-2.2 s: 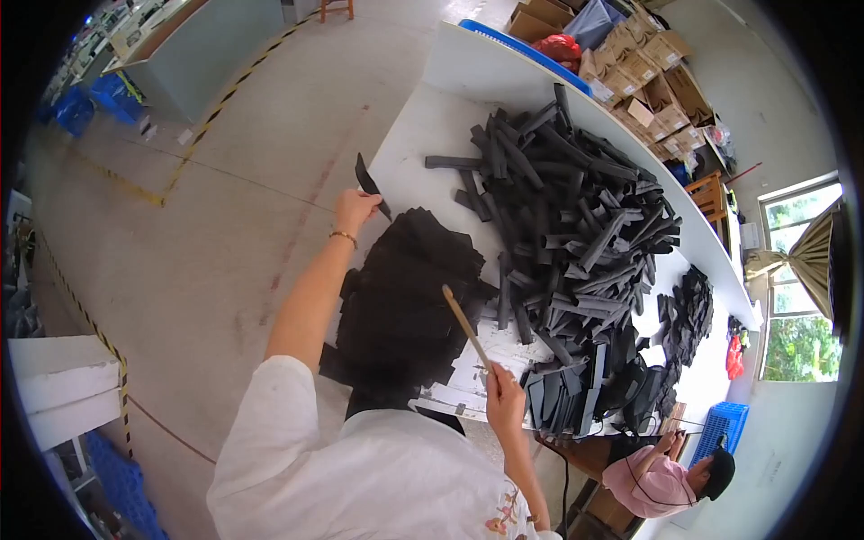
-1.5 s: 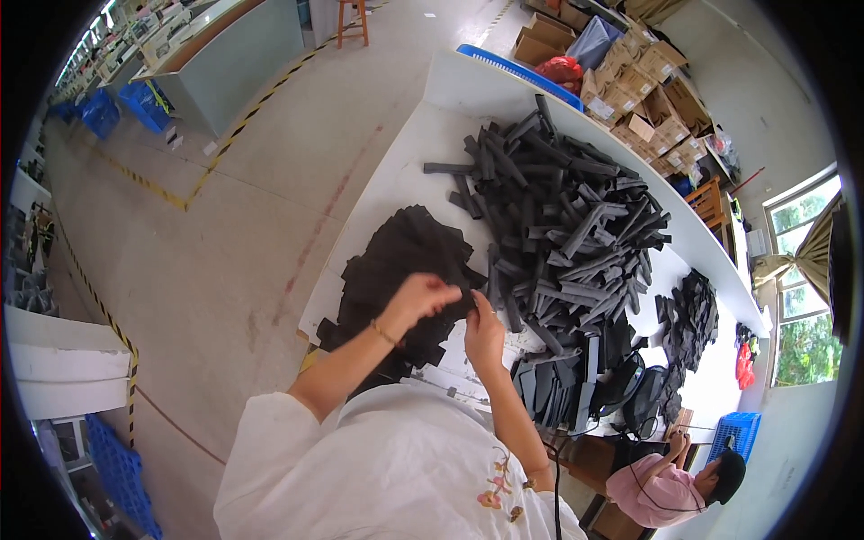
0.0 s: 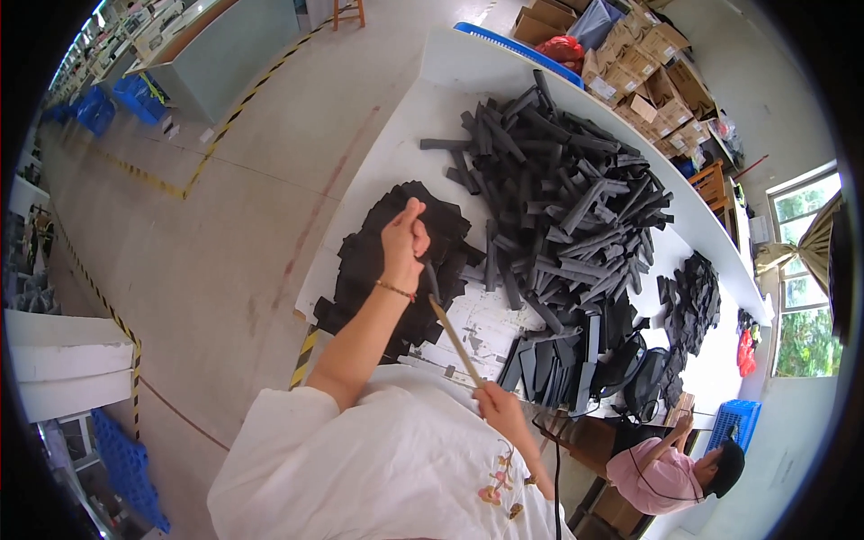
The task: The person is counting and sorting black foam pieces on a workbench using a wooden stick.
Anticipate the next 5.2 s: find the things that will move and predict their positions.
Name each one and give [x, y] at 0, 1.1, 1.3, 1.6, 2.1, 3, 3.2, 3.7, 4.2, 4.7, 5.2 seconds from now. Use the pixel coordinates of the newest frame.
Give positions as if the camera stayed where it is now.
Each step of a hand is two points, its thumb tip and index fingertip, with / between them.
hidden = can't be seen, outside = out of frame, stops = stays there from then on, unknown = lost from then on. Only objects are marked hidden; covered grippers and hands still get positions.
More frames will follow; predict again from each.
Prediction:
wooden stick: [456, 343] [585, 194] [531, 205] [519, 222] [548, 245] [461, 300] [449, 291] [420, 267] [447, 342] [520, 278] [574, 213]
black foam sleeve: [428, 267] [513, 275] [487, 304] [469, 304] hidden hidden hidden hidden hidden hidden hidden
black foam sleeve: hidden hidden hidden hidden hidden [411, 279] [440, 296] [421, 282] [431, 298] [463, 299] [503, 288]
left hand: [411, 201]/[421, 209] [466, 313]/[465, 321] [491, 267]/[492, 272] [481, 260]/[486, 266] [411, 279]/[409, 269] [416, 283]/[416, 279] [450, 295]/[451, 280] [419, 274]/[428, 272] [423, 247]/[428, 258] [424, 242]/[436, 255] [492, 315]/[488, 338]
right hand: [475, 392]/[477, 398] [548, 241]/[540, 248] [507, 262]/[500, 273] [497, 277]/[488, 287] [555, 293]/[553, 288] [488, 313]/[486, 303] [457, 318]/[452, 302] [446, 325]/[446, 310] [458, 378]/[452, 383] [474, 306]/[478, 301] [534, 256]/[528, 265]

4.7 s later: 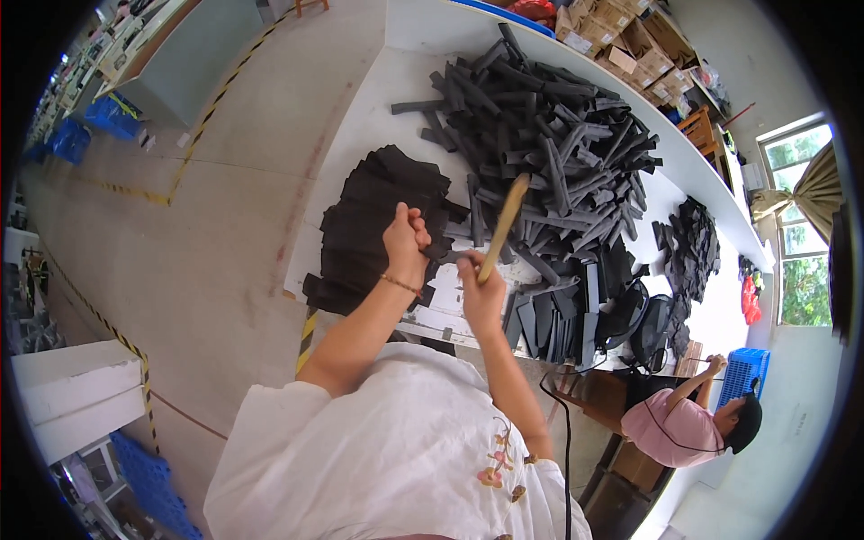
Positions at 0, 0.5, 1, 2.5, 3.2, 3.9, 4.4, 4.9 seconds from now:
wooden stick: [504, 227] [551, 154] [544, 169] [534, 173] [464, 259] [448, 270] [398, 233] [426, 283]
black foam sleeve: [448, 255] [487, 238] [480, 253] [478, 244] hidden hidden hidden hidden
left hand: [402, 203]/[416, 214] [479, 268]/[478, 293] [484, 226]/[485, 226] [485, 247]/[476, 262] [392, 254]/[390, 249] [407, 254]/[404, 251] [403, 234]/[411, 229] [396, 210]/[399, 215]
right hand: [459, 261]/[463, 255] [515, 202]/[510, 213] [498, 226]/[493, 238] [498, 235]/[496, 234] [506, 283]/[505, 272] [473, 285]/[470, 266] [426, 279]/[424, 265] [442, 312]/[440, 314]

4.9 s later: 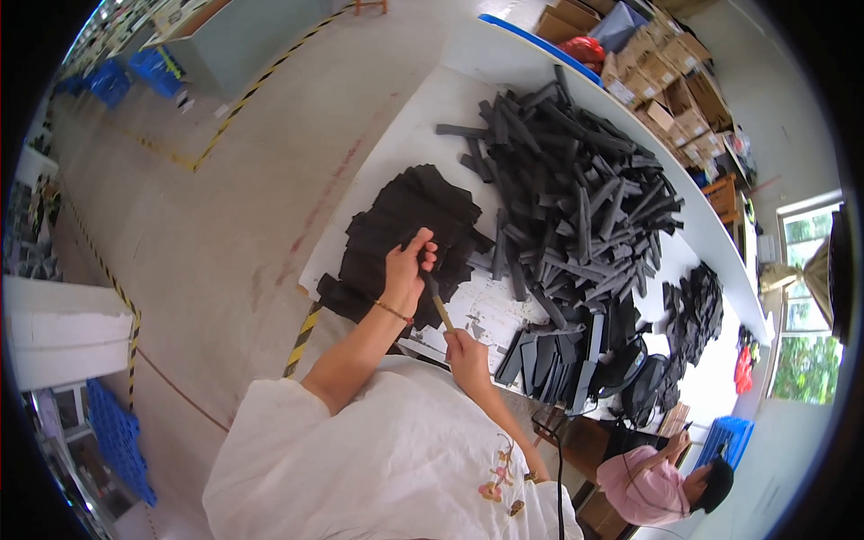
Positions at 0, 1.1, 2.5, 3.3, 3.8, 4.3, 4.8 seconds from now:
wooden stick: [440, 306] [493, 314] [553, 241] [481, 280] [458, 283] [416, 258] [441, 261]
black foam sleeve: [424, 267] [486, 262] [495, 296] hidden hidden hidden hidden
black foam sleeve: hidden hidden hidden hidden [408, 256] [418, 266] [439, 264]
left hand: [426, 230]/[428, 236] [500, 223]/[504, 229] [512, 250]/[519, 260] [407, 267]/[404, 260] [419, 265]/[417, 261] [419, 246]/[427, 243] [435, 252]/[444, 250]
right hand: [451, 337]/[448, 338] [499, 364]/[494, 372] [507, 287]/[509, 285] [519, 307]/[520, 301] [484, 302]/[484, 291] [436, 303]/[434, 295] [455, 313]/[457, 303]

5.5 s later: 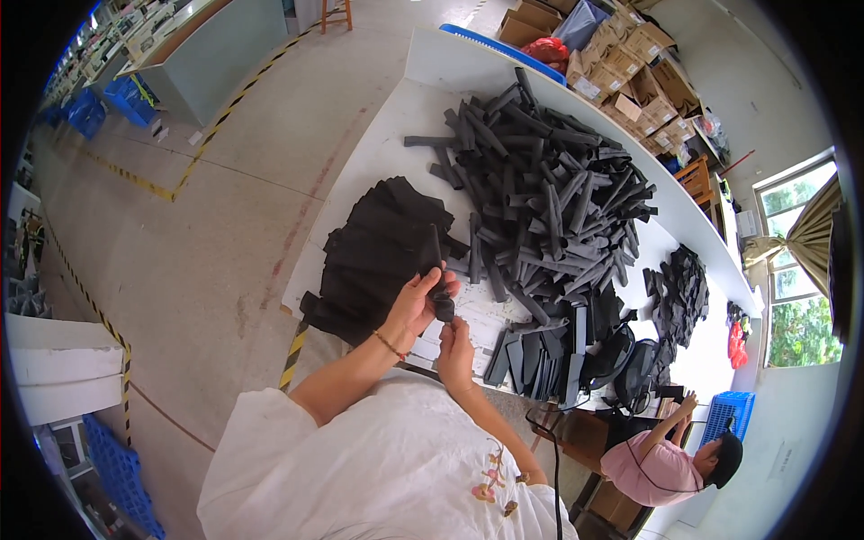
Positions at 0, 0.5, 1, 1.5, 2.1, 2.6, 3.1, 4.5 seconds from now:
wooden stick: [426, 260] [432, 253] [435, 273] [438, 355] [508, 290] [528, 262] [636, 226] [604, 243]
black foam sleeve: [436, 274] [433, 268] [434, 278] [463, 301] [488, 321] [476, 319] [560, 275] [507, 281]
left hand: [434, 271]/[442, 268] [434, 256]/[443, 253] [433, 252]/[442, 250] [359, 196]/[371, 201] [396, 234]/[407, 250] [467, 281]/[467, 266] [468, 349]/[462, 365] [497, 280]/[490, 285]
right hand: [446, 329]/[453, 319] [444, 311]/[450, 301] [444, 327]/[448, 318] [469, 394]/[466, 395] [494, 325]/[502, 324] [491, 301]/[489, 300] [589, 251]/[582, 249] [566, 265]/[555, 265]

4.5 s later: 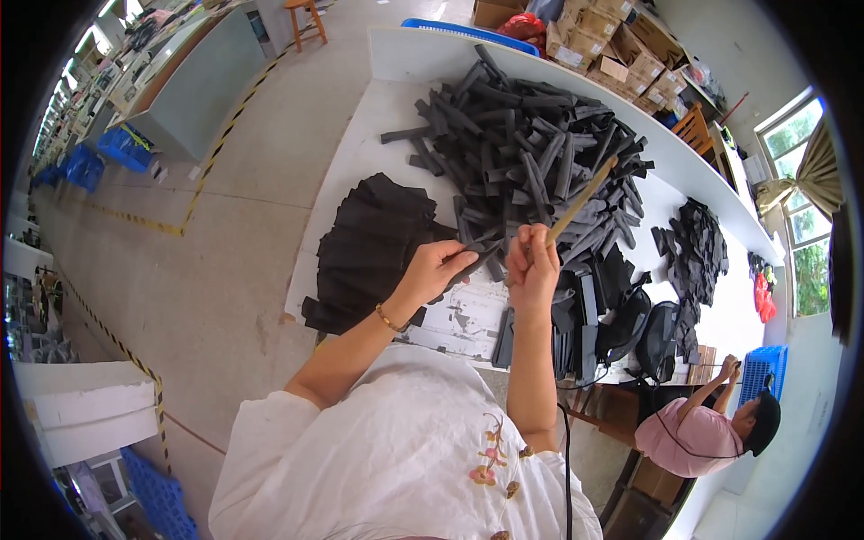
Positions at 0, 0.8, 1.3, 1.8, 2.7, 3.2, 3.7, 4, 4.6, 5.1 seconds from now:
wooden stick: [582, 200] [538, 192] [661, 192] [465, 266] [439, 277] [428, 290] [416, 305] [430, 321] [478, 258] [498, 178]
black foam sleeve: [481, 255] [487, 269] [572, 203] [553, 193] stops
black foam sleeve: hidden hidden hidden hidden [384, 250] [385, 268] [394, 275] [402, 286] [424, 273] [464, 257]
left hand: [475, 257]/[471, 263] [477, 296]/[474, 311] [431, 312]/[429, 323] [393, 250]/[390, 242] [387, 248]/[387, 245] [362, 240]/[359, 227] [380, 242]/[388, 241] [390, 238]/[394, 246] [378, 225]/[389, 227] [459, 276]/[458, 287]
right hand: [544, 230]/[532, 232] [508, 245]/[503, 249] [624, 187]/[622, 191] [497, 296]/[499, 291] [477, 304]/[475, 294] [425, 305]/[421, 288] [424, 318]/[426, 324] [447, 352]/[449, 353] [442, 310]/[453, 300] [471, 239]/[479, 250]

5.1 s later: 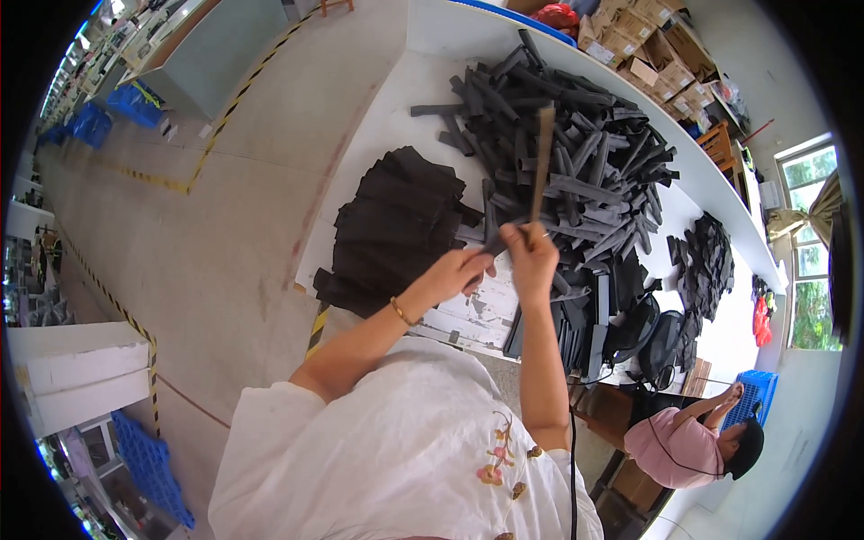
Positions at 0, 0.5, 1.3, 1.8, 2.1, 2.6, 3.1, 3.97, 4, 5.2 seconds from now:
wooden stick: [541, 169] [611, 174] [531, 221] [487, 246] [473, 236] [453, 233] [433, 231] [476, 214] [482, 204] [537, 184]
black foam sleeve: [497, 244] [524, 237] [560, 228] hidden hidden hidden hidden hidden hidden hidden
black foam sleeve: hidden hidden hidden hidden [417, 205] [423, 240] [432, 236] [451, 252] [453, 248] [490, 266]
left hand: [490, 264]/[486, 274] [462, 330]/[450, 342] [451, 243]/[448, 241] [417, 209]/[416, 204] [425, 209]/[424, 205] [404, 208]/[419, 195] [429, 219]/[438, 217] [415, 182]/[423, 189] [423, 189]/[430, 196] [484, 213]/[494, 220]
right hand: [507, 227]/[513, 239] [565, 205]/[562, 233] [589, 223]/[588, 224] [520, 279]/[520, 271] [513, 267]/[512, 257] [451, 276]/[446, 271] [450, 281]/[449, 279] [465, 274]/[478, 261] [461, 262]/[470, 252] [511, 237]/[512, 239]

